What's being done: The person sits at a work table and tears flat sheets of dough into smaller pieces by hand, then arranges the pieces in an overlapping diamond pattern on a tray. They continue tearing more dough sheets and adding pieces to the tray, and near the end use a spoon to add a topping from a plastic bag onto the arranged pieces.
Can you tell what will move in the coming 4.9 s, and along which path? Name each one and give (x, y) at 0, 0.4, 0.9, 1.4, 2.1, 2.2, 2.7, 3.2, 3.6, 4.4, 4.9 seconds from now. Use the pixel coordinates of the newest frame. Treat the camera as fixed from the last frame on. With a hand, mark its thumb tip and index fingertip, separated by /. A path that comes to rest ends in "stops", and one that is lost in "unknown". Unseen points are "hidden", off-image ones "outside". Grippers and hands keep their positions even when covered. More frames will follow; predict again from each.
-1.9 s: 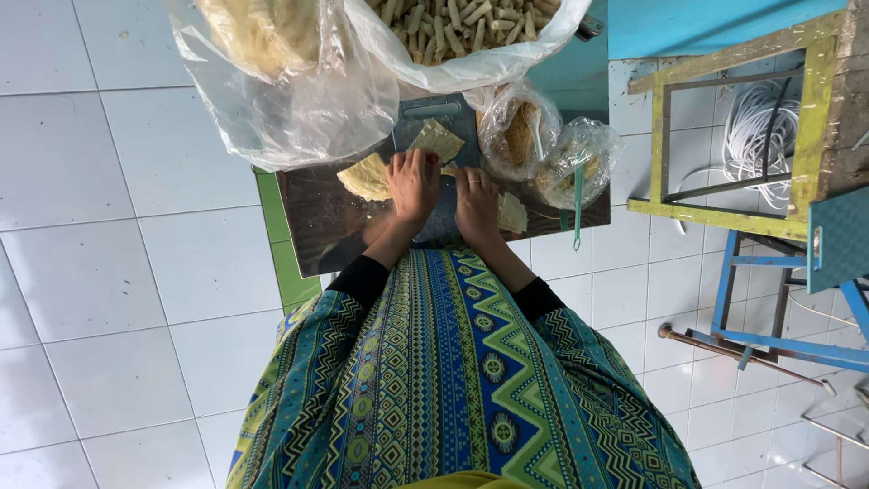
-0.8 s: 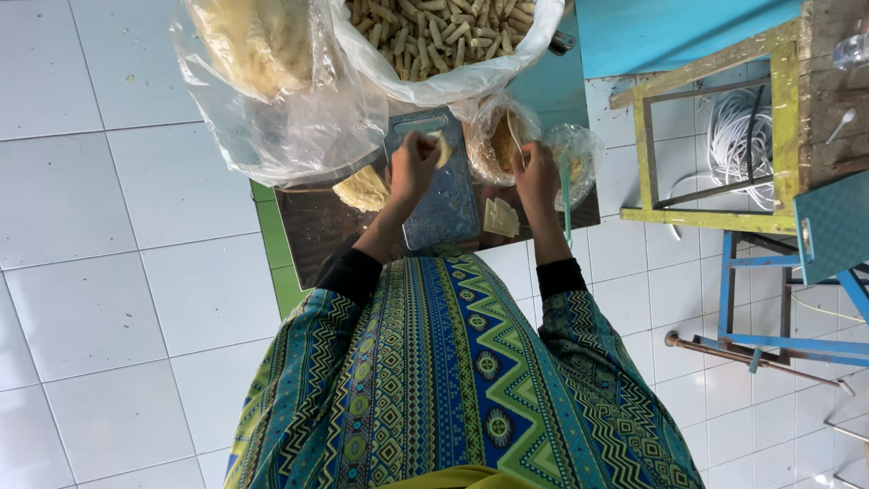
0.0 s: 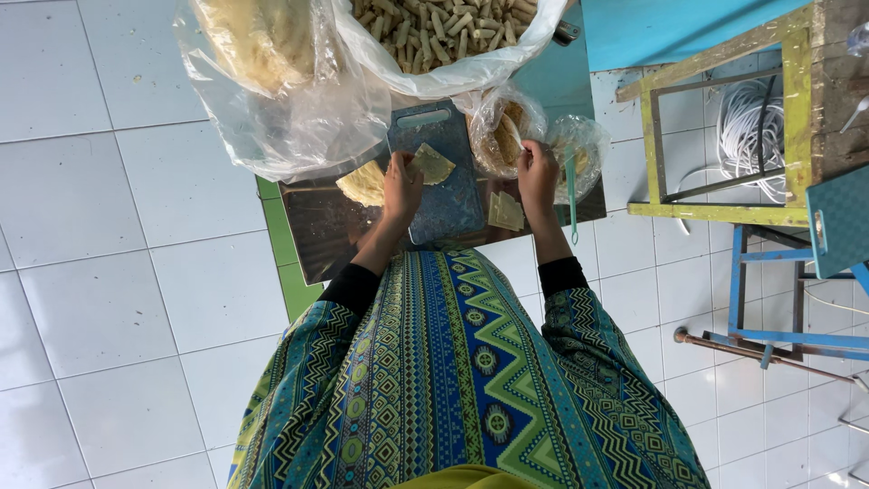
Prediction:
white plastic spoon: (513, 133) (510, 135) (496, 148) (440, 168) (442, 165) (441, 170) (467, 155) (510, 135) stops
left hand: (424, 165)/(411, 148) (423, 165)/(408, 148) (420, 176)/(409, 150) (411, 176)/(408, 147) (417, 178)/(403, 144) (416, 178)/(403, 144) (419, 179)/(405, 147) (419, 186)/(416, 162) (421, 179)/(423, 174) (415, 176)/(424, 166) (425, 166)/(418, 163)
right hand: (522, 142)/(522, 133) (516, 140)/(516, 132) (514, 159)/(513, 152) (465, 176)/(460, 168) (466, 172)/(465, 165) (460, 173)/(457, 167) (494, 163)/(492, 156) (450, 169)/(463, 157) (432, 172)/(436, 163) (430, 166)/(426, 158) (424, 157)/(431, 154)

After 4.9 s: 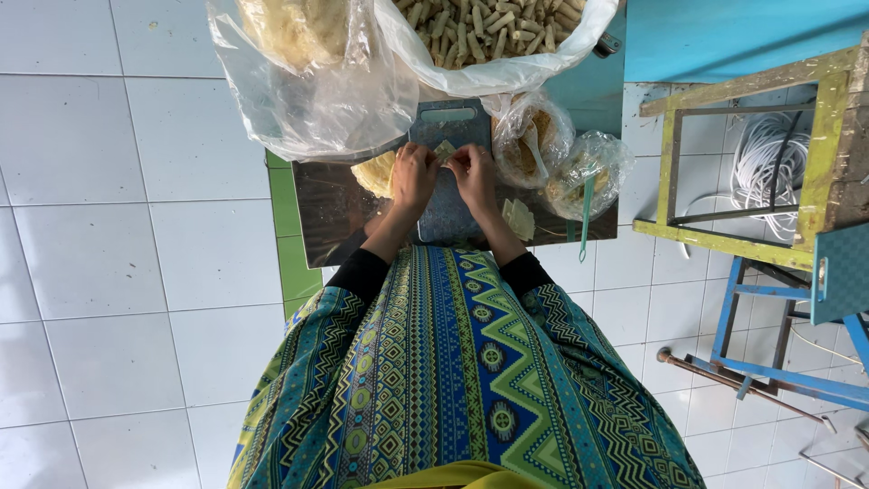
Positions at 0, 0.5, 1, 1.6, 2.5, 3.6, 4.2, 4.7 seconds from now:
pale yellow dough wrapper: (444, 155) (444, 155) (446, 151) (455, 138) hidden hidden hidden hidden
thick stack of yellow dough sheets: (375, 173) (375, 173) (375, 173) (389, 174) (390, 169) (394, 159) (393, 167) (387, 167)
left hand: (440, 158)/(434, 154) (437, 158)/(438, 154) (438, 146)/(429, 136) (384, 169)/(361, 153) (393, 167)/(374, 145) (397, 163)/(380, 151) (400, 176)/(377, 160) (394, 175)/(370, 156)
right hand: (441, 150)/(448, 148) (445, 153)/(447, 148) (457, 172)/(448, 145) (457, 141)/(451, 116) (401, 169)/(401, 162) (397, 164)/(405, 165) (409, 168)/(412, 166) (401, 171)/(409, 170)

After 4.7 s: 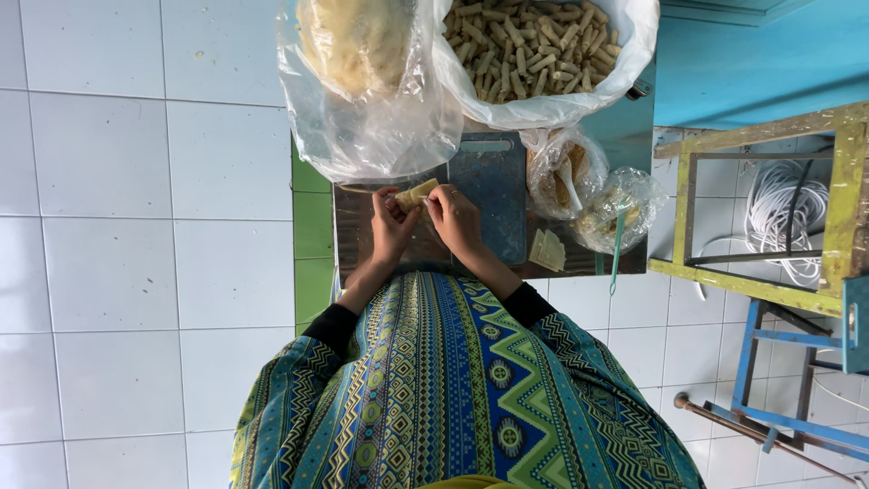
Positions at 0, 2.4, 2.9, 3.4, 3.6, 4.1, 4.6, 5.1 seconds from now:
thick stack of yellow dough sheets: (415, 194) (406, 197) (408, 198) (406, 202) (406, 202) (409, 202) (413, 204) (440, 212)
right hand: (427, 200)/(435, 199) (417, 203)/(425, 202) (420, 202)/(428, 201) (419, 206)/(427, 205) (421, 204)/(429, 205) (416, 213)/(423, 206) (423, 212)/(427, 200) (437, 220)/(451, 199)

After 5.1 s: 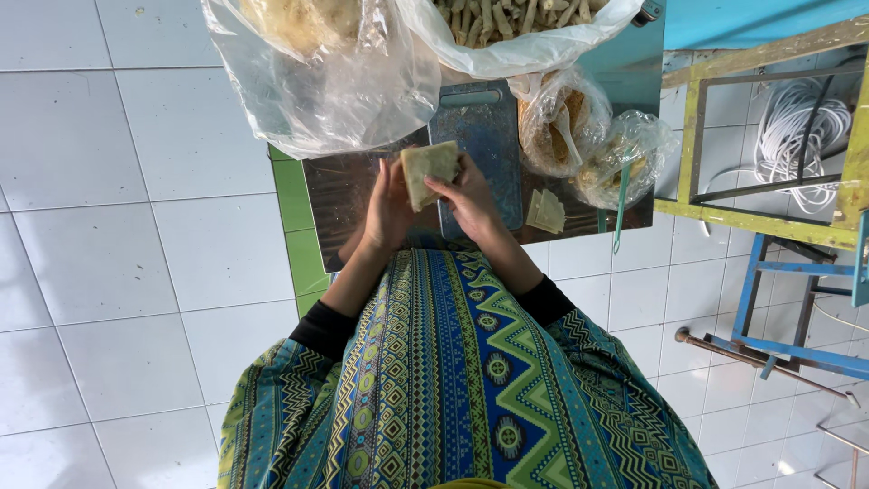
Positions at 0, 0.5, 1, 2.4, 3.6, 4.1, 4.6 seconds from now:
thick stack of yellow dough sheets: (429, 173) (420, 178) (424, 164) (389, 175) stops
left hand: (379, 161)/(417, 148) (374, 161)/(431, 165) (416, 188)/(424, 166) (379, 162)/(437, 152) (422, 180)/(441, 164) (426, 180)/(444, 166) (418, 182)/(433, 162)
right hand: (426, 182)/(440, 156) (432, 194)/(425, 175) (435, 180)/(444, 156) (436, 208)/(437, 181) (446, 192)/(457, 168) (461, 190)/(465, 165) (482, 177)/(485, 160)

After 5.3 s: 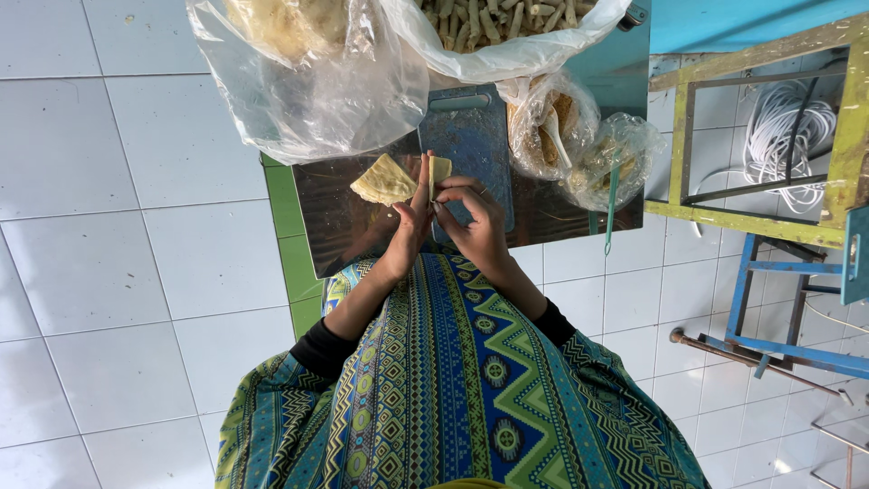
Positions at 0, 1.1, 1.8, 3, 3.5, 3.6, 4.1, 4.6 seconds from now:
thin stack of yellow dough sheets: (437, 174) (432, 178) (413, 190) (402, 172) stops
left hand: (396, 199)/(425, 156) (422, 196)/(408, 149) (387, 188)/(377, 152) (436, 195)/(429, 184) (438, 198)/(433, 183) (436, 197)/(427, 185) (435, 200)/(414, 186) (424, 191)/(397, 185)
right hand: (437, 205)/(441, 197) (439, 198)/(441, 193) (481, 190)/(475, 183) (448, 199)/(446, 186) stops

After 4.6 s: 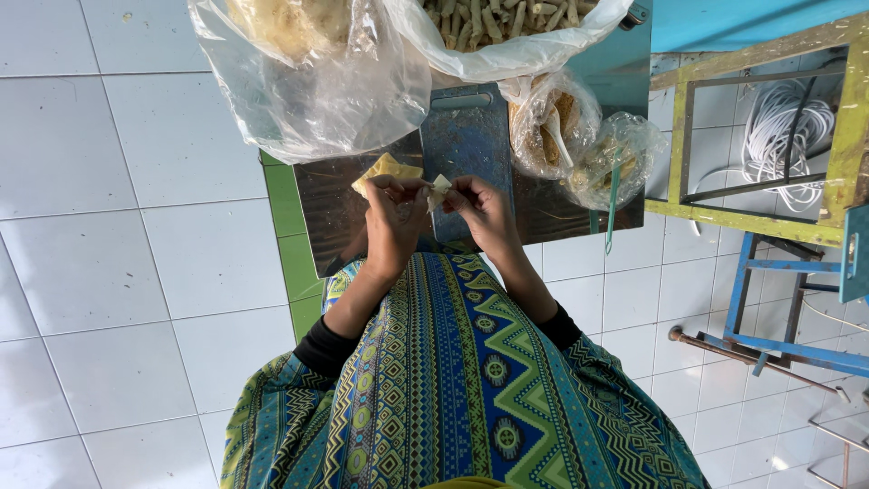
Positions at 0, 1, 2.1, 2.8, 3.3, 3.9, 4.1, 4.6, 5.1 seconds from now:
thick stack of yellow dough sheets: (380, 174) (380, 174) (380, 174) (380, 174) (380, 174) (380, 174) (380, 174) (380, 174) (399, 178)
pale yellow dough wrapper: (440, 190) (432, 184) (451, 176) (468, 167) (497, 113) (469, 124) stops
pale yellow dough wrapper: hidden hidden (432, 181) (421, 173) (412, 170) (448, 155) (462, 141) stops
left hand: (425, 190)/(398, 184) (412, 185)/(402, 183) (432, 186)/(427, 160) (413, 177)/(420, 168) (402, 171)/(409, 163) (439, 150)/(441, 147) (450, 145)/(447, 140) (457, 135)/(451, 124) (401, 177)/(385, 170)
right hand: (450, 195)/(444, 190) (440, 189)/(449, 186) (457, 181)/(463, 162) (485, 168)/(488, 148) (486, 111)/(491, 98) (458, 154)/(453, 148) (474, 134)/(472, 131) (480, 128)/(484, 128) (481, 133)/(486, 128)

